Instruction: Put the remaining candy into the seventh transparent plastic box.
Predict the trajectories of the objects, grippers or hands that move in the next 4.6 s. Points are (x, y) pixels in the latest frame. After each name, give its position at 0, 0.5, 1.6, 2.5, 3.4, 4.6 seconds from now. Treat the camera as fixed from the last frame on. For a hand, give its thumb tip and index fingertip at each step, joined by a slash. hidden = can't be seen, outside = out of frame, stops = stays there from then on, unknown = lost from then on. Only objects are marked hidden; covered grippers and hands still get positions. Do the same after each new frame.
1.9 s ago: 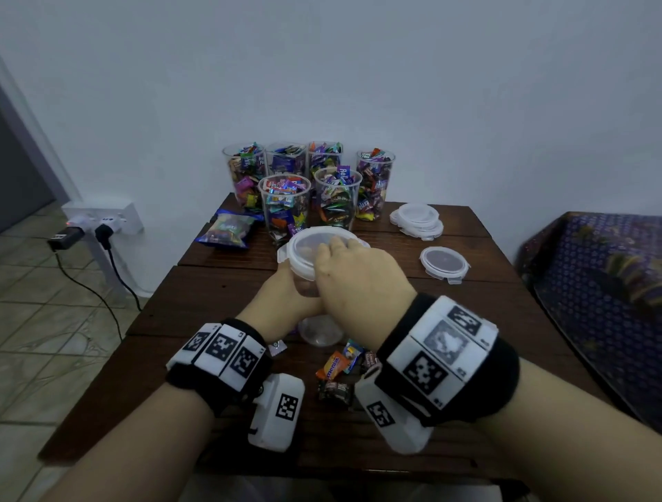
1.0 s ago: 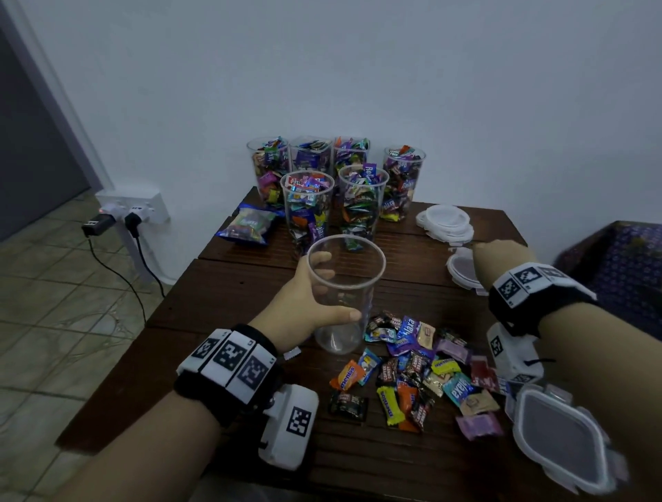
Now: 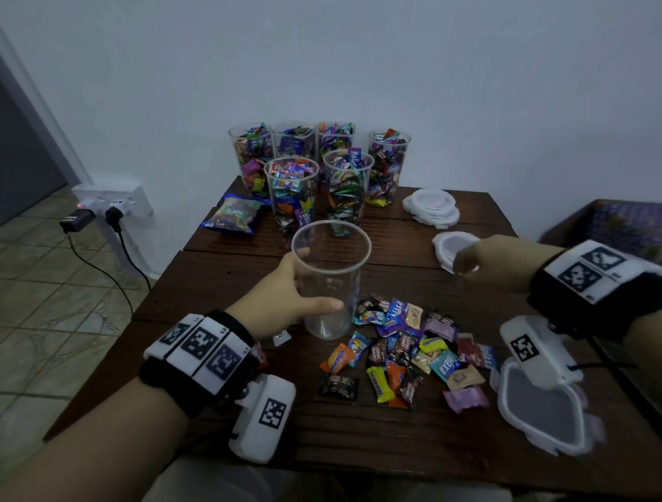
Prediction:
handful of blue and red candies: hidden (273, 315) (271, 331) (276, 342) (247, 250) (318, 212)
handful of purple and blue candies: (393, 316) (393, 316) (381, 314) (376, 330) (407, 231) (329, 322)
left hand: (342, 301)/(315, 249) (322, 385)/(328, 385) (289, 327)/(299, 298) (274, 337)/(296, 327) (253, 237)/(262, 235) (325, 208)/(334, 201)
right hand: (457, 284)/(457, 279) (456, 380)/(458, 390) (368, 292)/(340, 287) (391, 365)/(361, 319) (413, 230)/(391, 223) (318, 269)/(356, 213)

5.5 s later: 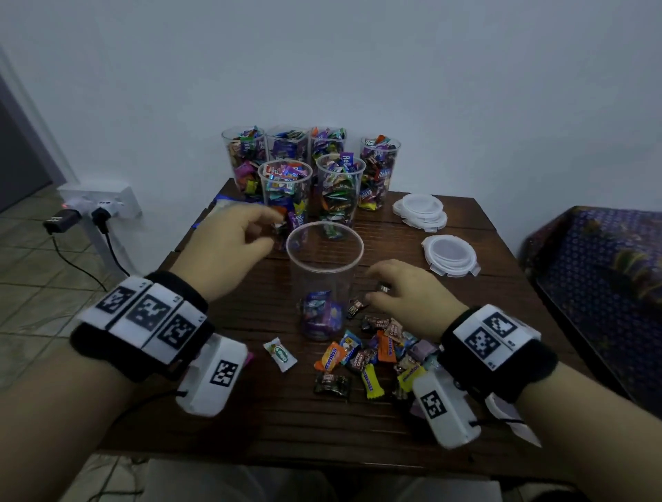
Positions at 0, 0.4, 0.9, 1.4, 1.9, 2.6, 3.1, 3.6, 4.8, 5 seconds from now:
handful of orange and yellow candies: (394, 361) (394, 361) (394, 361) (397, 367) (397, 361) (408, 308) (370, 213) (315, 234) (321, 306) (321, 306)
handful of dark and orange candies: (332, 371) (332, 371) (332, 371) (363, 362) (361, 357) (352, 326) (305, 208) (293, 190) (325, 234) (319, 301)
left hand: (272, 243)/(286, 222) (273, 374)/(276, 324) (335, 427)/(341, 346) (356, 377)/(377, 342) (352, 349)/(359, 345) (351, 325)/(360, 317) (315, 219)/(317, 209) (298, 200)/(296, 190) (339, 232)/(346, 206) (344, 227)/(326, 176)
right hand: (364, 292)/(362, 269) (384, 318)/(364, 292) (412, 370)/(375, 311) (402, 387)/(368, 334) (401, 357)/(379, 345) (404, 311)/(405, 308) (365, 224)/(362, 215) (323, 229)/(317, 227) (318, 282)/(345, 229) (332, 287)/(344, 237)

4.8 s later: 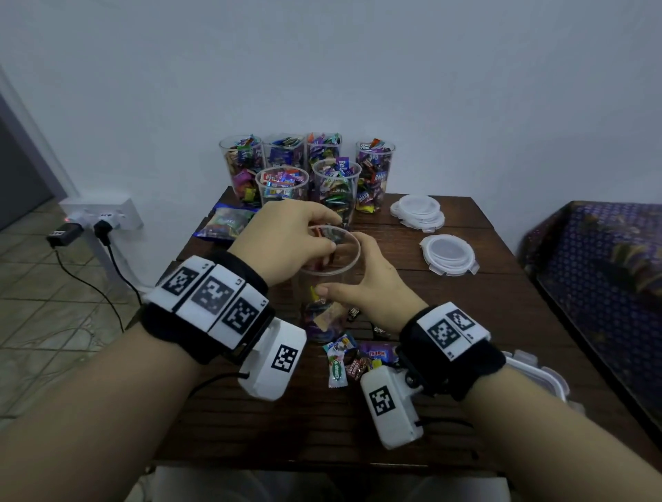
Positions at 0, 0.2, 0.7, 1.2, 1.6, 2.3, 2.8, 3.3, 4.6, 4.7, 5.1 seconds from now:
tall clear plastic container: (327, 285) (324, 285) (323, 284) (303, 276) (294, 273) stops
handful of orange and yellow candies: (322, 308) (322, 308) (318, 310) (301, 301) (298, 299) stops
handful of dark and orange candies: (323, 238) (319, 304) (318, 302) (300, 295) (297, 293) stops
handful of purple and yellow candies: (376, 355) (376, 355) (376, 355) (376, 355) (376, 355) (382, 356) (378, 354) (376, 344) (278, 186) (264, 181) (245, 193)
handful of brown and red candies: hidden hidden (432, 342) (414, 347) (417, 351) (407, 353) (402, 361) (403, 355) (330, 205) (314, 202) (285, 219)
left hand: (336, 235)/(342, 209) (341, 230)/(321, 181) (345, 278)/(301, 215) (320, 267)/(279, 215) (370, 298)/(361, 231) (390, 379)/(387, 311) (372, 362)/(384, 338) (369, 340)/(380, 336) (275, 198)/(290, 184) (260, 193)/(274, 182) (244, 203)/(254, 193)
right hand: (317, 286)/(343, 232) (332, 290)/(342, 240) (459, 356)/(445, 317) (418, 344)/(401, 319) (443, 391)/(418, 316) (410, 383)/(379, 318) (421, 375)/(378, 335) (413, 359)/(387, 342) (331, 208)/(319, 209) (316, 206)/(303, 204) (292, 227)/(282, 224)

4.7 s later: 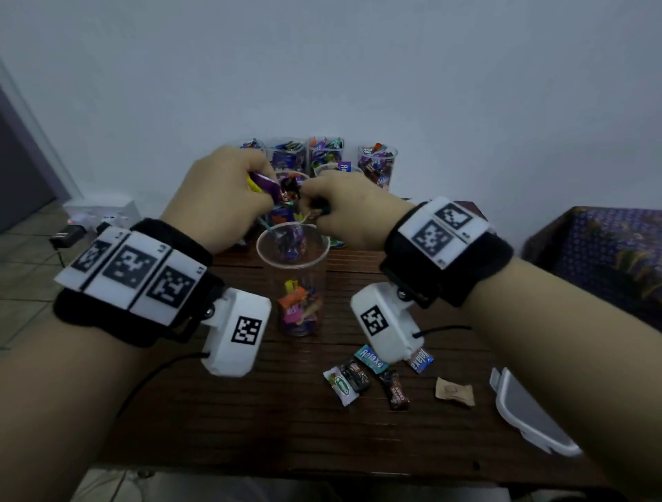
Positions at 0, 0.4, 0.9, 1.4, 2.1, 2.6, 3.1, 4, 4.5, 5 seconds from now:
handful of purple and yellow candies: (266, 187) (247, 199) (253, 192) (290, 218) (294, 304) (296, 304) (294, 307) (297, 308) stops
handful of brown and red candies: (316, 208) (286, 224) (295, 295) (296, 298) hidden hidden hidden hidden hidden hidden
small bunch of assorted wrapped candies: (375, 379) (375, 379) (375, 379) (375, 379) (375, 379) (375, 379) (375, 379) (366, 375) (337, 373) (360, 388)
left hand: (262, 199)/(276, 188) (246, 208)/(256, 199) (252, 202)/(259, 192) (289, 226)/(296, 217) (314, 264)/(270, 205) (313, 275)/(285, 230) (315, 273)/(284, 230) (318, 273)/(283, 231) (321, 275)/(283, 232) (325, 277)/(286, 234)
right hand: (317, 212)/(305, 210) (294, 233)/(284, 229) (301, 215)/(304, 201) (283, 274)/(318, 218) (321, 290)/(324, 252) (353, 277)/(341, 256) (391, 305)/(379, 297) (391, 360)/(382, 340) (350, 371)/(344, 346) (379, 347)/(366, 342)

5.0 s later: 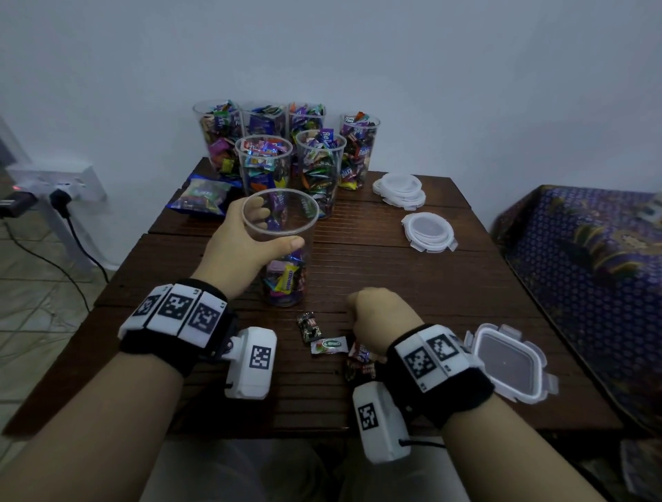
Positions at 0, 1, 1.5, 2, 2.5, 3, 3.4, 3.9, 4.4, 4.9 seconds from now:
tall clear plastic container: (282, 248) (285, 248) (287, 250) (286, 249) (285, 249) (285, 249) (296, 252) (310, 257) (310, 254) (309, 247)
small bunch of assorted wrapped candies: (339, 345) (339, 345) (339, 345) (324, 341) (300, 344) (351, 281) (328, 174) (301, 205) (305, 270) (304, 255)
left hand: (311, 242)/(268, 199) (313, 244)/(273, 200) (309, 244)/(274, 202) (313, 245)/(274, 201) (309, 245)/(275, 200) (309, 244)/(276, 199) (327, 246)/(286, 201) (341, 247)/(305, 201) (329, 256)/(302, 203) (238, 237)/(225, 217)
right hand: (362, 313)/(349, 309) (387, 273)/(390, 277) (394, 363)/(384, 331) (350, 360)/(313, 317) (324, 346)/(291, 326) (364, 281)/(358, 280) (342, 193)/(339, 182) (305, 218)/(296, 211) (286, 238)/(332, 177) (288, 239)/(327, 189)

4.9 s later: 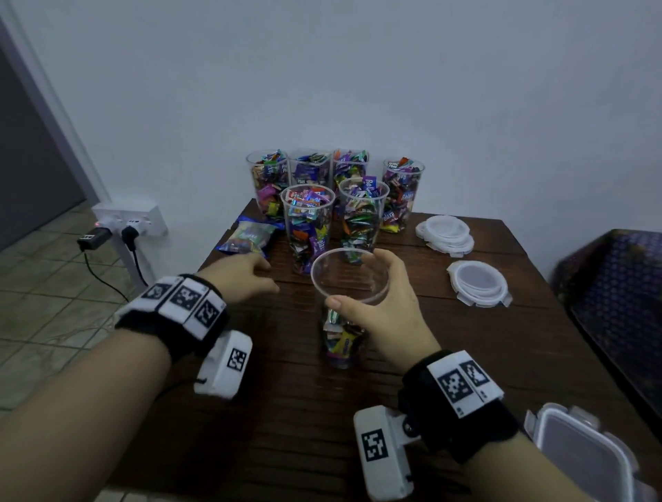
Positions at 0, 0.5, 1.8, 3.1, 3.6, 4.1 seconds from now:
tall clear plastic container: (346, 308) (342, 290) (352, 305) (353, 313) stops
blue-edged candy bag: (248, 237) (257, 231) (270, 213) (297, 322) (298, 328) (306, 341)
small bunch of assorted wrapped candies: (340, 328) (335, 304) (345, 320) hidden hidden hidden
left hand: (278, 285)/(266, 263) (268, 241)/(235, 236) (286, 259)/(262, 226) (295, 278)/(282, 306) (290, 289)/(285, 314) (273, 287)/(263, 315)
right hand: (325, 299)/(368, 245) (322, 284)/(364, 236) (335, 287)/(376, 240) (297, 296)/(293, 319) (316, 300)/(317, 323) (343, 297)/(341, 325)

